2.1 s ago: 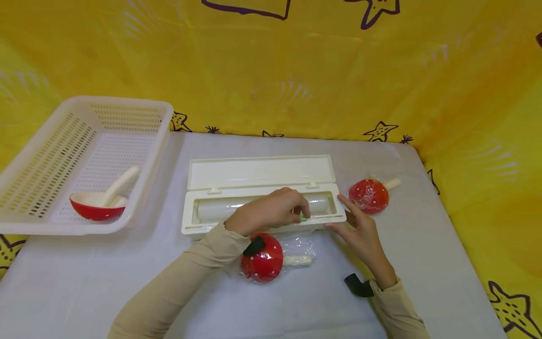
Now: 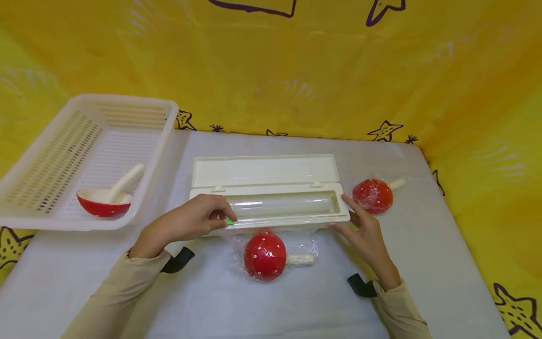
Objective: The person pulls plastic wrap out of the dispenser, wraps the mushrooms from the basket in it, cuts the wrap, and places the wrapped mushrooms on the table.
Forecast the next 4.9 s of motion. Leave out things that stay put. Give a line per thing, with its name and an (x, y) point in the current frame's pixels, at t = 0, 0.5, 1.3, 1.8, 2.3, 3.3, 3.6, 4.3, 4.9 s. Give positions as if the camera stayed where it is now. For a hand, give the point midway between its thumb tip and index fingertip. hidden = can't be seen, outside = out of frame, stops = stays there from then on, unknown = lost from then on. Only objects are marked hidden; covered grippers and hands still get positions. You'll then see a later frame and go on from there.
left hand: (225, 227) (193, 228) (216, 233) (221, 232) (220, 232) (235, 248) (246, 279) (261, 251) (260, 268)
right hand: (334, 211) (336, 212) (330, 228) (329, 249) (311, 286) (282, 261) (282, 263) (283, 264) (281, 267)

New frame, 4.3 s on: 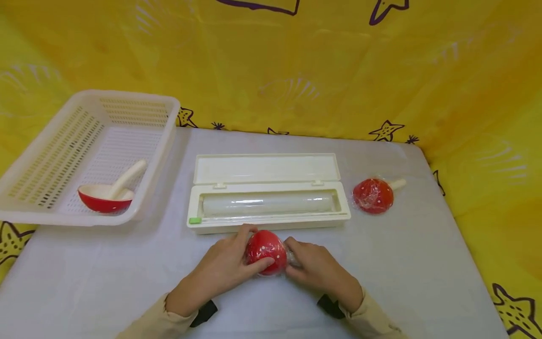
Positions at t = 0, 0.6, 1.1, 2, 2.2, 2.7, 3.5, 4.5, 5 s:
white plastic wrap dispenser: (268, 195) (268, 195) (268, 195) (268, 195) (268, 195) (268, 195) (268, 195) (268, 172) (271, 157)
red and white toy mushroom: (268, 252) (267, 262) (269, 253) (306, 248) (328, 247) (358, 239) (349, 229) stops
left hand: (261, 249) (260, 265) (254, 250) (241, 241) (227, 234) (199, 227) (200, 222) (202, 193) (208, 172)
right hand: (283, 262) (281, 265) (285, 259) (322, 251) (342, 249) (377, 232) (331, 217) (328, 195) (327, 178)

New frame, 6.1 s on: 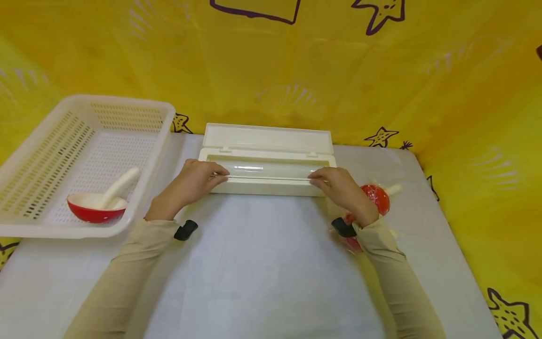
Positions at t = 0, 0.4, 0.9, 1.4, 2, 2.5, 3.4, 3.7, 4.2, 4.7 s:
clear plastic wrap sheet: (268, 173) (269, 171) (269, 165) (271, 168) (272, 167) (273, 160) (274, 147) (274, 139) (275, 132) (277, 122)
left hand: (222, 178) (223, 171) (222, 157) (226, 160) (223, 161) (223, 154) (220, 135) (218, 125) (214, 108) (213, 92)
right hand: (307, 181) (309, 178) (312, 165) (312, 165) (316, 165) (318, 159) (322, 140) (326, 129) (335, 115) (342, 99)

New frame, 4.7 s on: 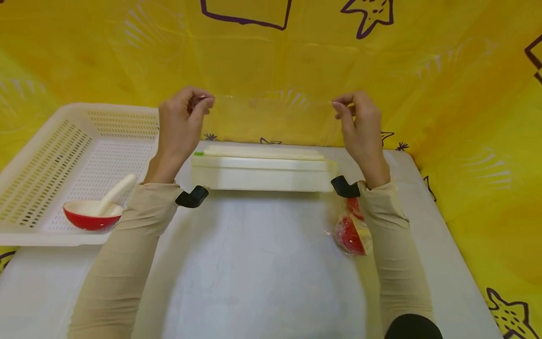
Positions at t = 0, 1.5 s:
clear plastic wrap sheet: (271, 125) (275, 107)
left hand: (207, 97) (207, 67)
right hand: (334, 101) (343, 66)

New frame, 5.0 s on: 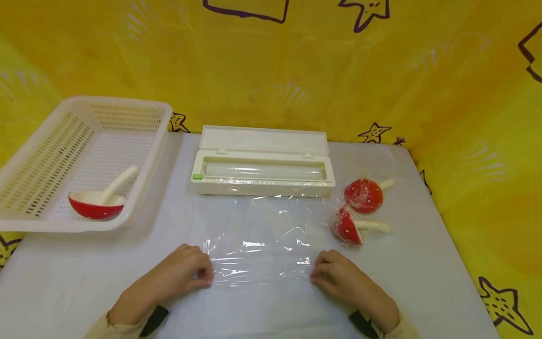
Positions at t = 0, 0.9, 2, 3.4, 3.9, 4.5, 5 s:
red and white toy mushroom: (101, 200) (101, 200) (100, 200) (96, 176) (159, 184) (215, 207) (246, 217)
left hand: (204, 288) (158, 248) (90, 202) (76, 184) (138, 202) (199, 223) (233, 236)
right hand: (309, 284) (310, 293) stops

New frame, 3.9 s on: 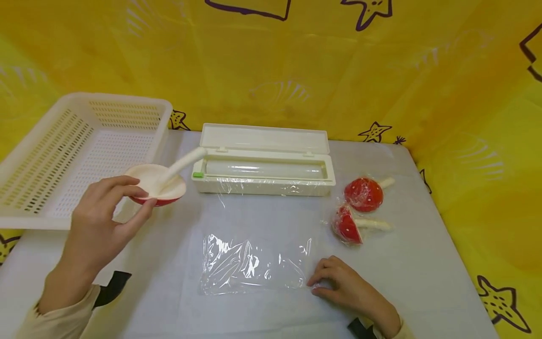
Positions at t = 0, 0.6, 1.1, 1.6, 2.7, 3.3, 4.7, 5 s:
red and white toy mushroom: (160, 182) (216, 205) (247, 216) (253, 223) (254, 221) (254, 221) (253, 219) (253, 210)
clear plastic wrap sheet: (258, 246) (259, 246) (261, 247) (268, 247) (267, 247) (265, 246) (268, 229) (268, 212)
left hand: (138, 200) (200, 222) (234, 234) (243, 241) (232, 237) (214, 265) (203, 233) (204, 222)
right hand: (308, 295) (306, 294) (306, 292) (306, 288) (306, 286) (305, 286) (310, 252) (313, 230)

